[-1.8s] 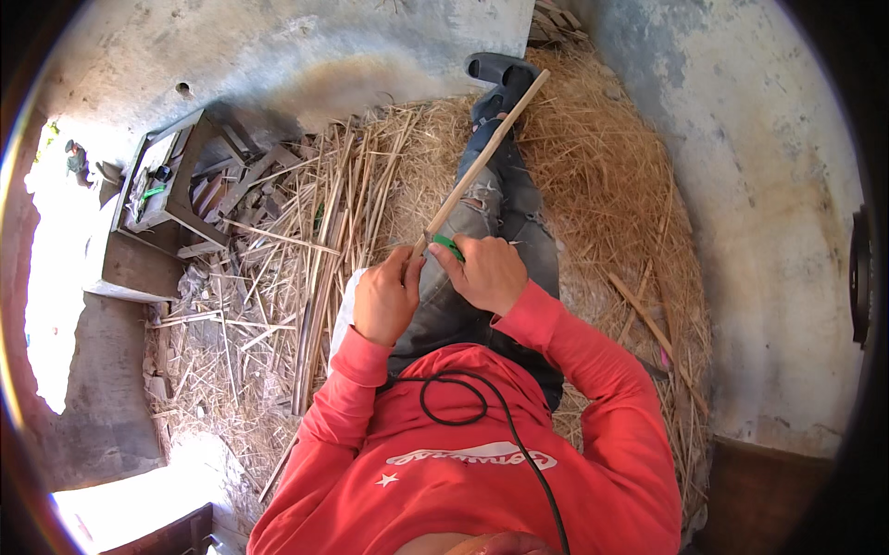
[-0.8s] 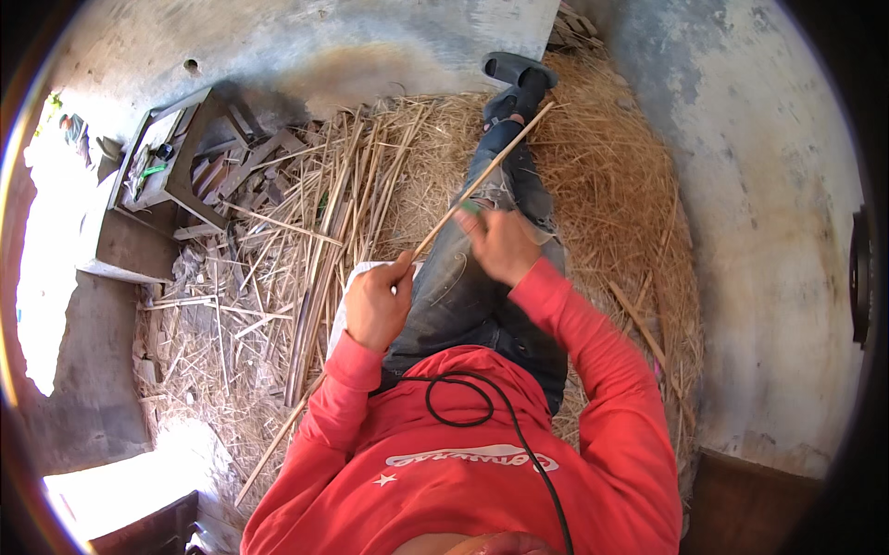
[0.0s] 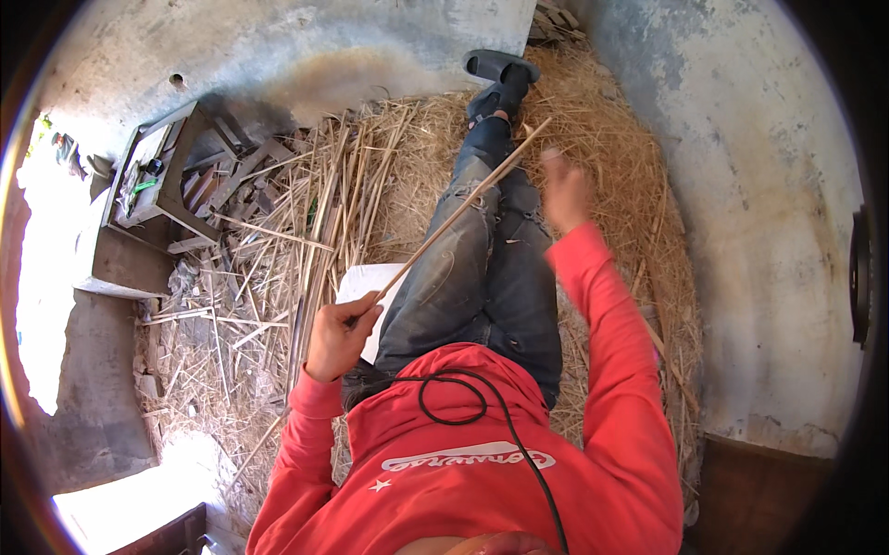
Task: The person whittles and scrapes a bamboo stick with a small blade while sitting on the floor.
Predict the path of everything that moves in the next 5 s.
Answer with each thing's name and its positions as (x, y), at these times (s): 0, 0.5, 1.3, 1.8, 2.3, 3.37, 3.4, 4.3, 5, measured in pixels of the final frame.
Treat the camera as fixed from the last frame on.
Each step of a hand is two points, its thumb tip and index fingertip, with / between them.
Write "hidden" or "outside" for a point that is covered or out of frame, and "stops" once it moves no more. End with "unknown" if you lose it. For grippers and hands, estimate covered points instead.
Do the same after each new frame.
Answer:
long bamboo stick: (386, 289) (372, 290) (393, 268) (423, 275) (481, 289) outside outside (431, 12) (445, 5)
small green-handled knife: hidden hidden (545, 159) (552, 158) (562, 202) (578, 71) (573, 66) hidden (483, 208)
left hand: (379, 309)/(378, 297) (360, 316)/(365, 307) (385, 284)/(398, 283) (403, 314)/(417, 303) (466, 316)/(473, 292) outside outside outside/(441, 8) (444, 3)/(455, 25)
right hand: (543, 166)/(546, 191) (571, 152)/(569, 187) (528, 155)/(524, 174) (532, 137)/(528, 158) (545, 170)/(538, 190) (512, 64)/(513, 81) (512, 57)/(513, 75) (473, 76)/(466, 107) (477, 143)/(474, 166)

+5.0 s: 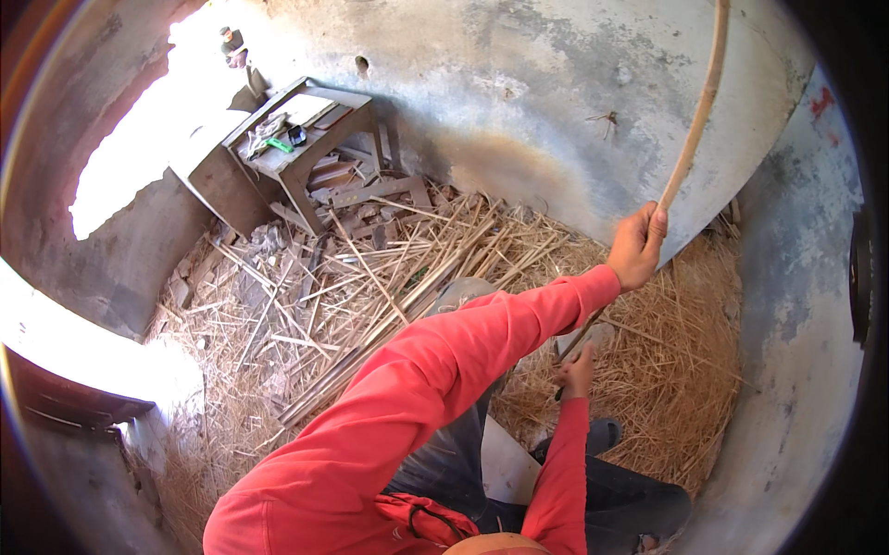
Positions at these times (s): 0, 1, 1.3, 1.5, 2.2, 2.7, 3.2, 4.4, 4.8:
long bamboo stick: (661, 208) (648, 241) (672, 244) (662, 235) (664, 255) (691, 248) (705, 245) (656, 209) (671, 217)
small green-handled knife: (561, 388) (560, 362) (569, 356) (578, 407) (594, 516) stops
long dark machete: hidden hidden hidden hidden outside outside outside (700, 389) (712, 417)
left hand: (663, 209)/(657, 235) (663, 178)/(645, 224) (684, 193)/(661, 236) (670, 186)/(650, 230) (683, 197)/(659, 236) (719, 176)/(696, 221) (729, 178)/(708, 222) (649, 184)/(650, 224) (666, 195)/(661, 232)
right hand: (597, 337)/(580, 356) (583, 351)/(565, 356) (580, 353)/(561, 367) (622, 383)/(598, 387) (565, 529)/(567, 546) (563, 535)/(555, 542) outside (666, 412)/(631, 423) (678, 425)/(646, 431)

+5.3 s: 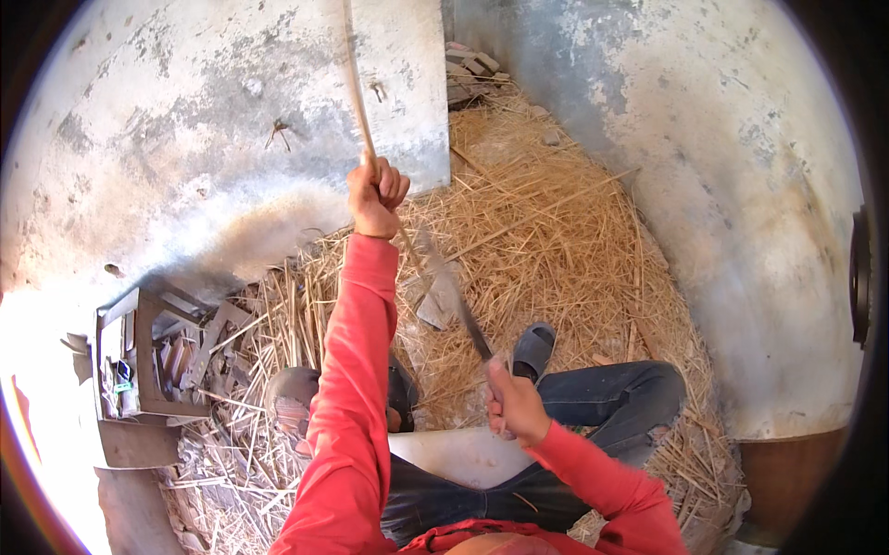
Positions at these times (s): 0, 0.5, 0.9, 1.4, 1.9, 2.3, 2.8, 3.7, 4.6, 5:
long bamboo stick: (372, 164) (379, 162) (386, 159) (374, 165) (356, 170) (351, 172) (368, 171) (332, 189) (357, 186) (338, 206)
long dark machete: (464, 312) (485, 307) (472, 317) (474, 269) (479, 277) (470, 314) (455, 338) (538, 277) (532, 294) (511, 364)
left hand: (344, 157)/(372, 190) (362, 155)/(384, 194) (379, 154)/(399, 188) (357, 159)/(381, 184) (339, 156)/(360, 177) (342, 166)/(363, 184) (358, 160)/(383, 183) (321, 176)/(346, 192) (340, 179)/(369, 194) (315, 198)/(349, 210)
right hand: (507, 357)/(502, 394) (514, 358)/(504, 398) (490, 353)/(483, 388) (498, 334)/(483, 369) (494, 326)/(484, 357) (474, 350)/(470, 376) (473, 359)/(469, 386) (493, 356)/(482, 372) (489, 371)/(474, 386) (477, 371)/(476, 391)

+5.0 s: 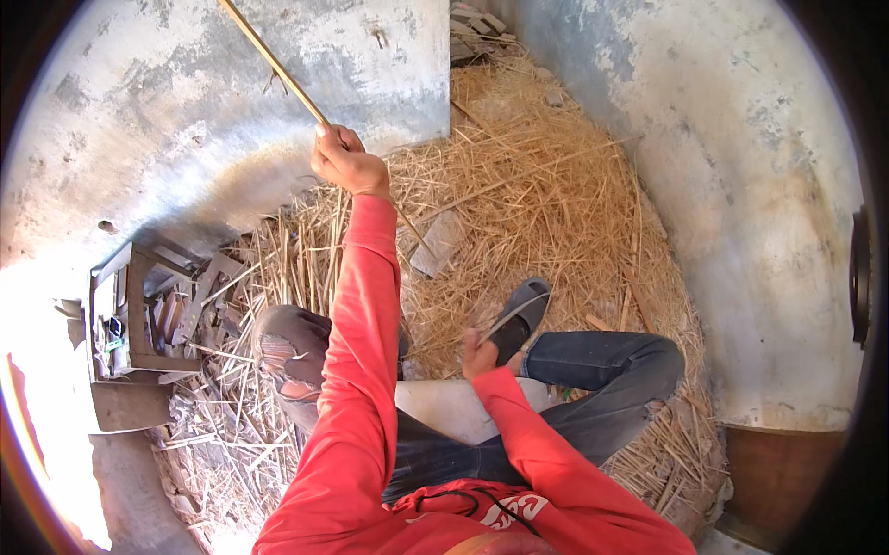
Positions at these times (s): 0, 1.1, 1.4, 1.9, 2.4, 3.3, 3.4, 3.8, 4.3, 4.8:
long bamboo stick: (336, 136) (328, 136) (360, 138) (361, 126) (369, 119) (373, 126) (382, 121) (389, 125) (374, 122) (394, 118)
long dark machete: (506, 316) (456, 291) (470, 265) (450, 260) (466, 246) (482, 213) (452, 275) (456, 286) (455, 271) (453, 248)
left hand: (314, 126)/(348, 140) (325, 119)/(344, 149) (361, 115)/(372, 149) (354, 107)/(375, 138) (362, 101)/(381, 131) (378, 104)/(391, 130) (378, 107)/(394, 134) (390, 106)/(404, 133) (377, 102)/(394, 124) (398, 102)/(410, 122)
right hand: (471, 321)/(469, 343) (468, 323)/(467, 341) (484, 308)/(481, 335) (473, 297)/(469, 331) (496, 291)/(480, 323) (470, 293)/(462, 320) (465, 312)/(462, 339) (470, 312)/(470, 337) (468, 303)/(463, 330) (461, 298)/(454, 327)

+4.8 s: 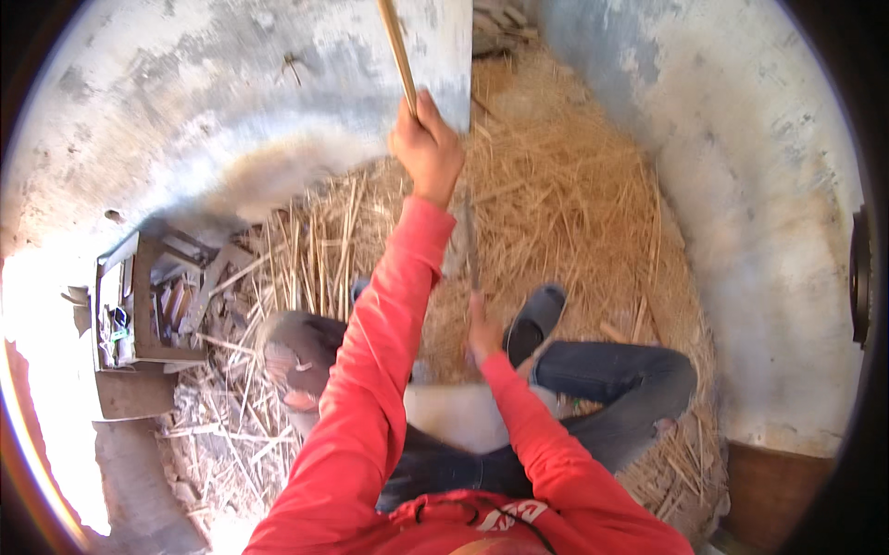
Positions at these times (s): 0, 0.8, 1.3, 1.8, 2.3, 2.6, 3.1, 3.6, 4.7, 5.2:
long bamboo stick: (415, 114) (369, 124) (394, 118) (364, 123) (363, 123) (351, 125) (347, 125) (359, 118) (345, 127) (362, 119)
long dark machete: (471, 250) (492, 245) (474, 289) (469, 294) (479, 294) (479, 244) (488, 183) (477, 221) (492, 249) (473, 279)
left hand: (421, 97)/(432, 119) (386, 95)/(401, 119) (393, 92)/(408, 120) (367, 96)/(387, 121) (351, 101)/(381, 131) (342, 105)/(391, 130) (332, 102)/(370, 133) (349, 97)/(375, 130) (336, 100)/(363, 134) (353, 95)/(377, 128)
right hand: (477, 302)/(468, 331) (471, 325)/(469, 339) (474, 327)/(476, 339) (472, 332)/(475, 347) (474, 326)/(478, 344) (480, 308)/(478, 329) (500, 261)/(492, 297) (485, 286)/(481, 315) (479, 315)/(481, 337) (478, 324)/(478, 349)

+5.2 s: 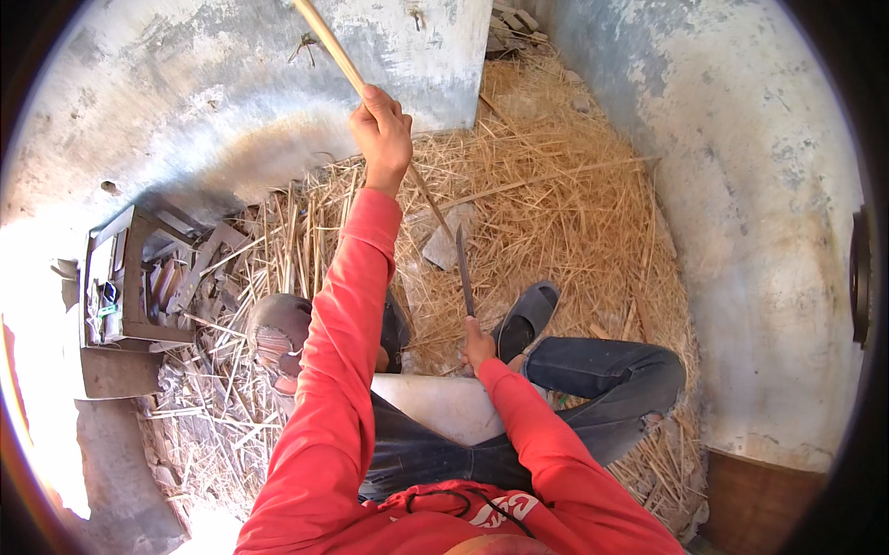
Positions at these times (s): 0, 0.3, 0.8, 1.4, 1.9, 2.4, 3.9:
long bamboo stick: (374, 107) (361, 116) (367, 115) (364, 121) (381, 119) (244, 17) (179, 43)
long dark machete: (464, 275) (476, 253) (462, 279) (472, 257) (461, 282) (466, 284) (526, 238)
left hand: (367, 83)/(388, 117) (349, 94)/(374, 125) (360, 92)/(382, 122) (360, 102)/(379, 134) (388, 103)/(404, 116) outside (193, 43)/(193, 20)
right hand: (467, 319)/(466, 344) (463, 315)/(467, 336) (462, 319)/(464, 344) (463, 312)/(462, 334) (468, 315)/(462, 343) (471, 315)/(467, 346) (524, 307)/(517, 317)

